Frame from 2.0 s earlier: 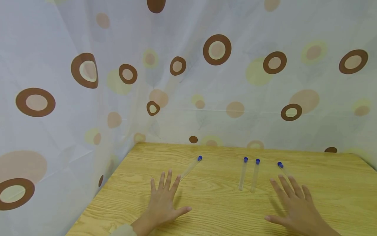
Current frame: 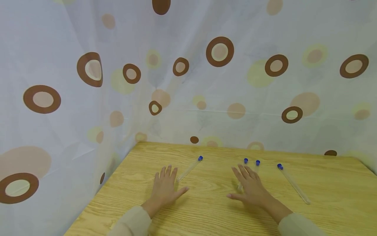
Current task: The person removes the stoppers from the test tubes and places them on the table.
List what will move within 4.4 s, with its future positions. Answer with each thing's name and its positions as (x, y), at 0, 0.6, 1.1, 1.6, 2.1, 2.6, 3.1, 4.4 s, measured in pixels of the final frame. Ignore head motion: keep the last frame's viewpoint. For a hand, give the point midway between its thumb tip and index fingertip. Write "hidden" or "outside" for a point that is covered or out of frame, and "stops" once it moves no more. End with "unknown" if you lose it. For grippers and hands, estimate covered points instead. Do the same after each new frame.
right hand: (232, 177) (223, 175) (221, 172) (218, 170) (210, 171) (207, 171) (208, 168) (209, 169)

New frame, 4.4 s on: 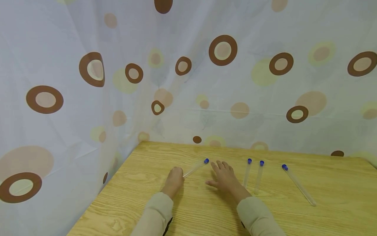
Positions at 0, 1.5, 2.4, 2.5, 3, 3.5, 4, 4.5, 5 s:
clear test tube: (193, 170) (198, 172) (200, 174) (200, 174) (202, 174) (204, 175) (207, 176) (210, 179) (214, 182)
blue test tube stopper: (206, 161) hidden hidden hidden hidden (224, 175) (227, 176) (232, 179) (236, 183)
left hand: (187, 176) (190, 175) (193, 174) (193, 174) (194, 173) (195, 174) (197, 174) (200, 177) (203, 179)
right hand: (212, 170) (214, 168) (217, 170) (218, 170) (221, 171) (225, 173) (228, 177) (231, 179) (234, 182)

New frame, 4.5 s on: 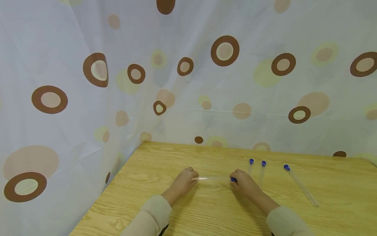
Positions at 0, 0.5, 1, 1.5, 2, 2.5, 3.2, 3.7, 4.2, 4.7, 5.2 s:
clear test tube: (212, 179) (215, 182) (217, 185) (220, 187) (224, 191) (229, 194) (234, 198) (235, 201) stops
blue test tube stopper: (234, 180) (238, 184) (240, 187) (243, 190) (248, 195) (254, 198) (259, 202) (261, 204) stops
left hand: (202, 178) (204, 179) (206, 182) (208, 184) (211, 187) (215, 191) (219, 194) (220, 197) (219, 198) (221, 198) (224, 199)
right hand: (233, 179) (236, 183) (238, 187) (240, 191) (245, 196) (250, 200) (255, 202) (258, 205) stops

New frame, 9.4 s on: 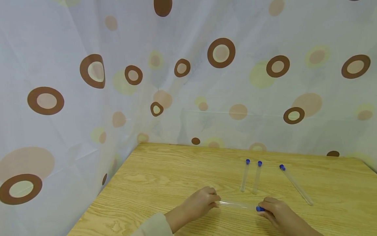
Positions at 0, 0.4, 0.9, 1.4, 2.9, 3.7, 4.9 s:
clear test tube: (235, 205) (235, 205) (235, 206) (234, 207) (231, 201) (227, 199) (224, 199)
blue test tube stopper: (260, 209) (261, 210) (260, 211) (260, 214) (264, 204) (269, 205) (277, 207)
left hand: (222, 201) (222, 201) (222, 200) (221, 199) (218, 197) (214, 195) (212, 195)
right hand: (257, 207) (258, 208) (257, 209) (258, 212) (262, 201) (266, 201) (274, 204)

